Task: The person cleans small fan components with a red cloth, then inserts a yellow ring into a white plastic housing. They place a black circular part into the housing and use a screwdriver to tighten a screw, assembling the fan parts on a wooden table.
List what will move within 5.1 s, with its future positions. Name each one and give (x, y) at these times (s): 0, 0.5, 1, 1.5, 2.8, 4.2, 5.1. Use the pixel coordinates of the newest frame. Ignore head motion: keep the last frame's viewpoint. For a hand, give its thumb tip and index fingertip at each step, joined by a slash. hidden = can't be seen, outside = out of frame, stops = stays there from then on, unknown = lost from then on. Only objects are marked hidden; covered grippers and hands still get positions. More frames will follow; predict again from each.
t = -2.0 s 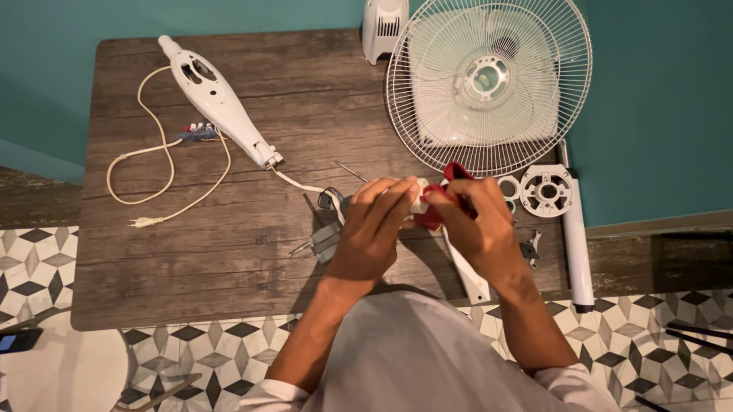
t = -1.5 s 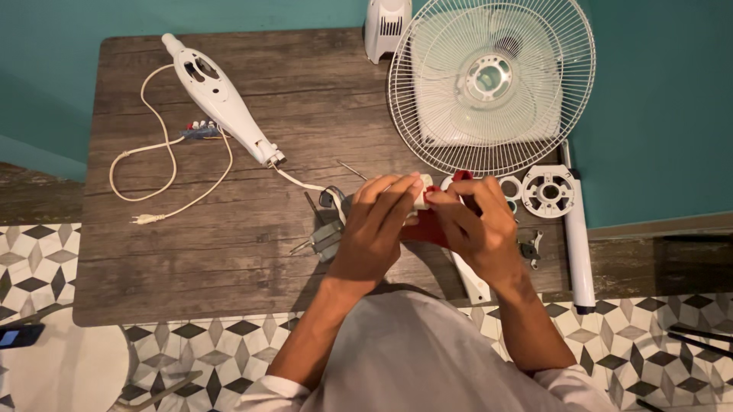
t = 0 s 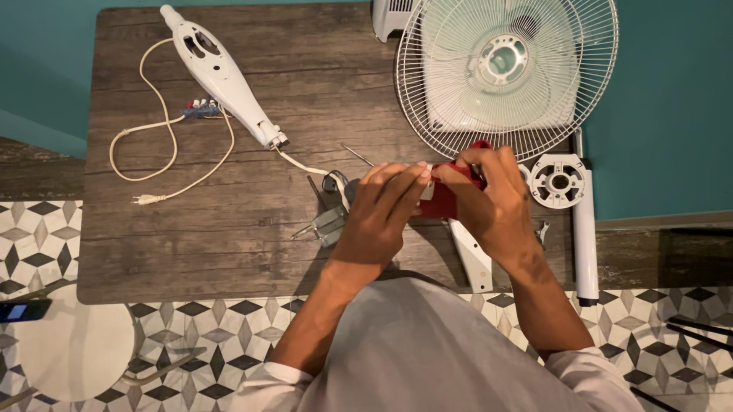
red cloth: (442, 197) (436, 211) (468, 241) (452, 328) (419, 240) (417, 228) (441, 193)
white plastic gearbox housing: (421, 185) (419, 186) (408, 190) (396, 197) (418, 200) (410, 191) (402, 191)
left hand: (418, 205)/(424, 172) (413, 202)/(421, 172) (400, 213)/(405, 168) (403, 227)/(387, 171) (412, 224)/(413, 188) (405, 216)/(410, 181) (396, 212)/(404, 178)
right hand: (450, 186)/(439, 166) (441, 180)/(435, 162) (505, 274)/(501, 267) (551, 337)/(552, 324) (434, 178)/(437, 167) (432, 184)/(428, 171) (430, 196)/(420, 188)

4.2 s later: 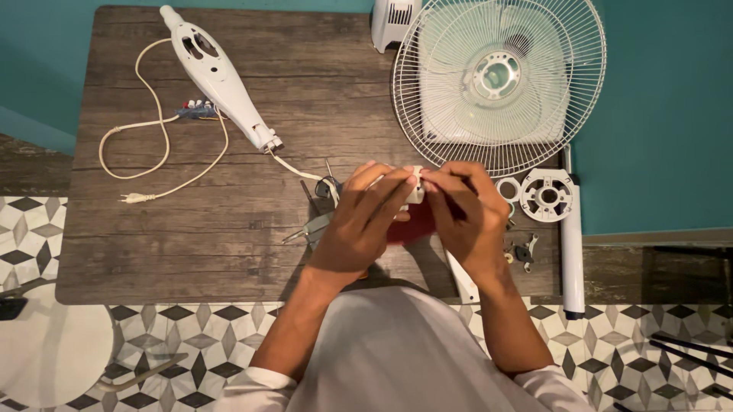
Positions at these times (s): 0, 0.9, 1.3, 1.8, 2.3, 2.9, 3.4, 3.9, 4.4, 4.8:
red cloth: (415, 224) (440, 191) (428, 215) (414, 225) (420, 226) (430, 201) (419, 191) (433, 194) (436, 197) (444, 192)
white plastic gearbox housing: (410, 188) (402, 187) (403, 188) (393, 189) (386, 196) (391, 203) (387, 197) (398, 199) (397, 200) (409, 208)
left hand: (403, 212)/(411, 177) (395, 208)/(405, 175) (388, 209)/(408, 178) (374, 208)/(393, 173) (404, 215)/(376, 177) (390, 222)/(386, 179) (395, 218)/(392, 168) (403, 223)/(399, 157) (403, 229)/(387, 152) (413, 237)/(381, 144)
right hand: (431, 182)/(428, 169) (429, 194)/(420, 186) (434, 192)/(424, 181) (418, 193)/(415, 184) (424, 189)/(423, 180) (424, 203)/(420, 191) (409, 215)/(401, 197) (415, 216)/(407, 205) (418, 212)/(412, 202) (417, 212)/(415, 193)

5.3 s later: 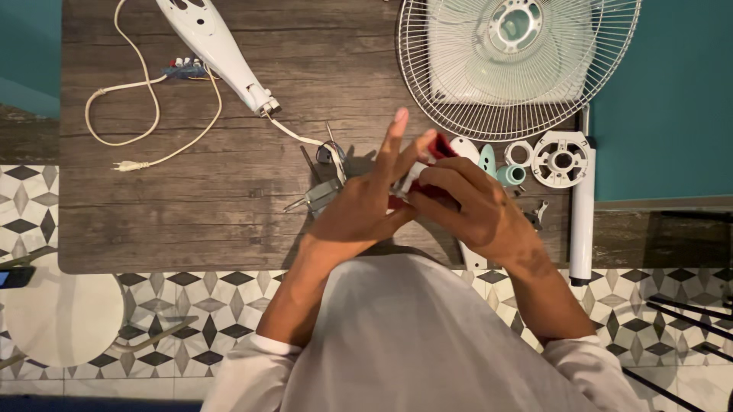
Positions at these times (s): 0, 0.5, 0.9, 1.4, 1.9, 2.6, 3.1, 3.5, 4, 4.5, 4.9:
red cloth: (439, 183) (456, 187) (451, 201) (396, 202) (407, 234) stops
white plastic gearbox housing: (415, 179) (422, 188) (419, 186) (362, 207) (387, 225) (431, 224) (444, 224) (453, 211) (418, 196) (402, 191) (405, 168)
left hand: (419, 213)/(398, 115) (426, 220)/(397, 120) (430, 213)/(398, 110) (362, 192)/(358, 193) (379, 206)/(375, 215) (423, 249)/(424, 201) (412, 226)/(437, 200) (425, 242)/(434, 194) (417, 216)/(407, 178) (404, 211)/(397, 178) (418, 182)/(400, 149)
right hand: (427, 212)/(416, 195) (433, 213)/(431, 190) (454, 182)/(443, 165) (418, 206)/(418, 196) (401, 238)/(402, 204) (430, 245)/(440, 216) (437, 247)/(447, 220) (441, 239)/(461, 220) (432, 235)/(452, 205) (502, 239)/(519, 234) (508, 239)/(521, 239)

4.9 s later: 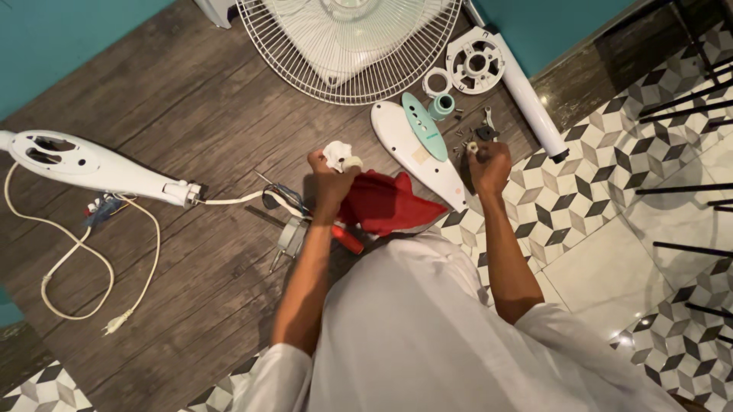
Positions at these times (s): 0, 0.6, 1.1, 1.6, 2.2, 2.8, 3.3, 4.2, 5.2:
red cloth: (387, 205) (387, 205) (387, 205) (389, 201) (412, 182) (369, 144) (389, 170) (385, 191) (395, 184)
white plastic gearbox housing: (340, 157) (336, 153) (328, 142) stops
small yellow ring gear: (472, 148) (435, 163) (400, 176) (346, 171) (351, 161) (346, 159) (344, 151) (350, 158) (358, 157)
left hand: (360, 159)/(326, 141) (353, 160)/(317, 142) (402, 192)/(400, 160) (369, 181)/(350, 152) (371, 175)/(353, 150) (374, 180)/(355, 155) (373, 174)/(353, 147) (356, 172)/(353, 154) (385, 174)/(366, 165)
right hand: (470, 150)/(481, 142) (445, 164)/(436, 159) (416, 177)/(406, 173) (417, 220)/(406, 185) (426, 162)/(420, 152) (386, 162)/(370, 143) (380, 172)/(370, 145) (380, 167)/(366, 149) (386, 168)/(379, 145)

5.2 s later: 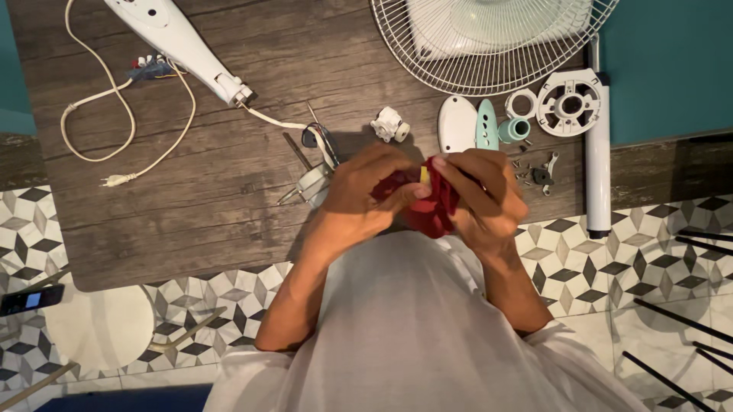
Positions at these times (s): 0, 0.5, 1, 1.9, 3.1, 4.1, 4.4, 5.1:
red cloth: (431, 200) (432, 152) (434, 205) (427, 200) (420, 218) (429, 221) (424, 208) (441, 170)
small yellow ring gear: (424, 175) (416, 170) (409, 166) (408, 174) (416, 172) (422, 181) (420, 176) (410, 185)
left hand: (429, 191)/(415, 170) (424, 163)/(429, 194) (395, 156)/(413, 178) (403, 167)/(413, 181) (409, 177)/(412, 150) (403, 175)/(421, 164) (427, 195)/(413, 159) (398, 176)/(416, 190)
right hand: (432, 183)/(440, 159) (441, 196)/(438, 171) (471, 164)/(472, 135) (427, 194)/(429, 156) (428, 174)/(437, 160) (437, 169)/(434, 168) (426, 181)/(441, 170) (442, 186)/(463, 187)

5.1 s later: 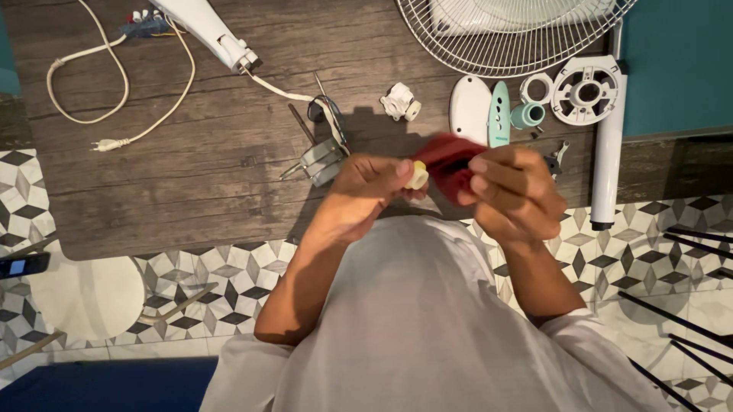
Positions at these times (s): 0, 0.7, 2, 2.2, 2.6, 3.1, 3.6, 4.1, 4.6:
red cloth: (452, 162) (456, 132) (421, 198) (419, 197) (433, 181) (438, 178) (442, 182) stops
small yellow ring gear: (417, 175) (421, 162) (414, 141) (418, 135) (417, 136) (422, 150) stops
left hand: (405, 166)/(422, 181) (411, 163)/(422, 165) (410, 156)/(413, 116) (419, 154)/(399, 98) (419, 155)/(408, 118) (418, 159)/(421, 128) (426, 160)/(427, 127) (425, 163)/(425, 129) (423, 162)/(421, 128)
right hand: (452, 180)/(475, 181) (421, 176)/(432, 180) (444, 135)/(439, 136) (436, 140)/(434, 135) (445, 152)/(461, 132) (429, 156)/(443, 147) (443, 151)/(458, 147) stops

